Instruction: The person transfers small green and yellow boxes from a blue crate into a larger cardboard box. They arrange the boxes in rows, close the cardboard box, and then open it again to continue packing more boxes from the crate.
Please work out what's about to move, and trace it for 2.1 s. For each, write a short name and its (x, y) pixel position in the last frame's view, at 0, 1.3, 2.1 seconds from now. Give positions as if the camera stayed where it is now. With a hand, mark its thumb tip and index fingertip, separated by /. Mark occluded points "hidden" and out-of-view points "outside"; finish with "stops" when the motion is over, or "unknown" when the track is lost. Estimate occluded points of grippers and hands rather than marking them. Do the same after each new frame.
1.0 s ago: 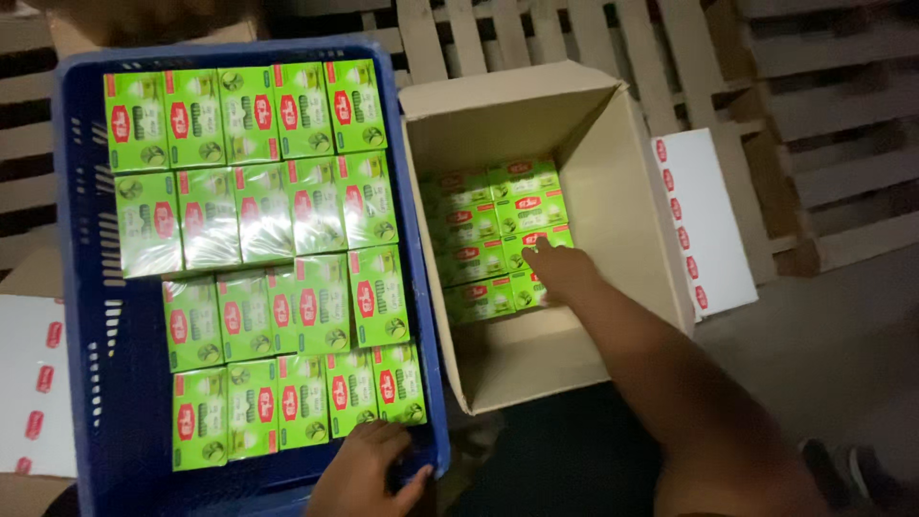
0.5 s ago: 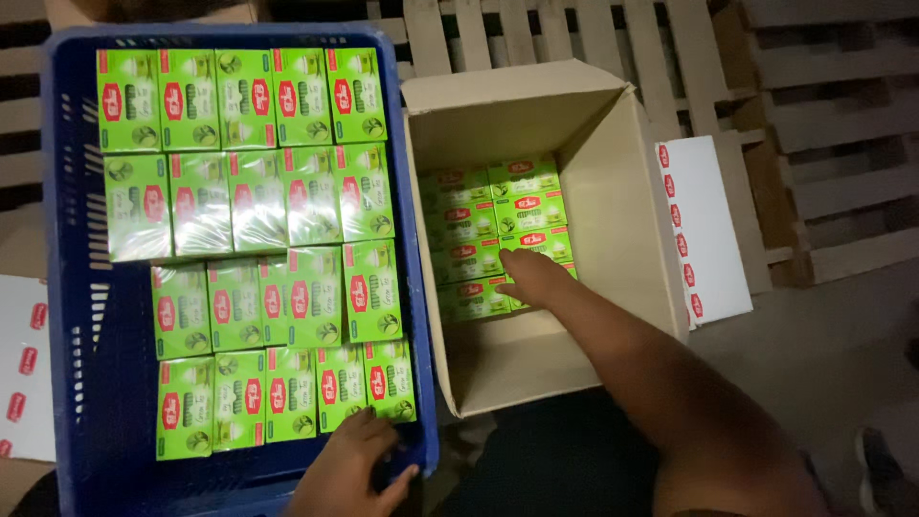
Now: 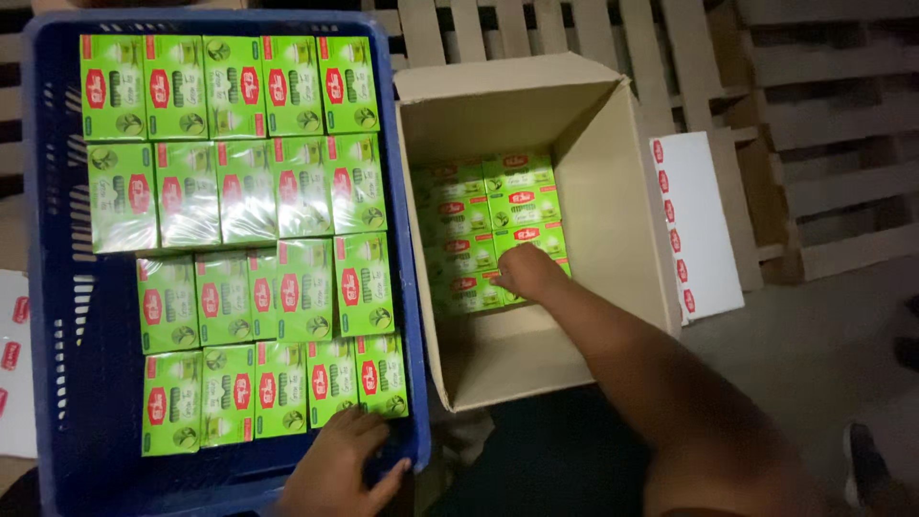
left hand: (408, 467)/(392, 451) outside (345, 337)/(301, 313)
right hand: (490, 286)/(514, 287) (468, 400)/(461, 392) (479, 323)/(464, 316)

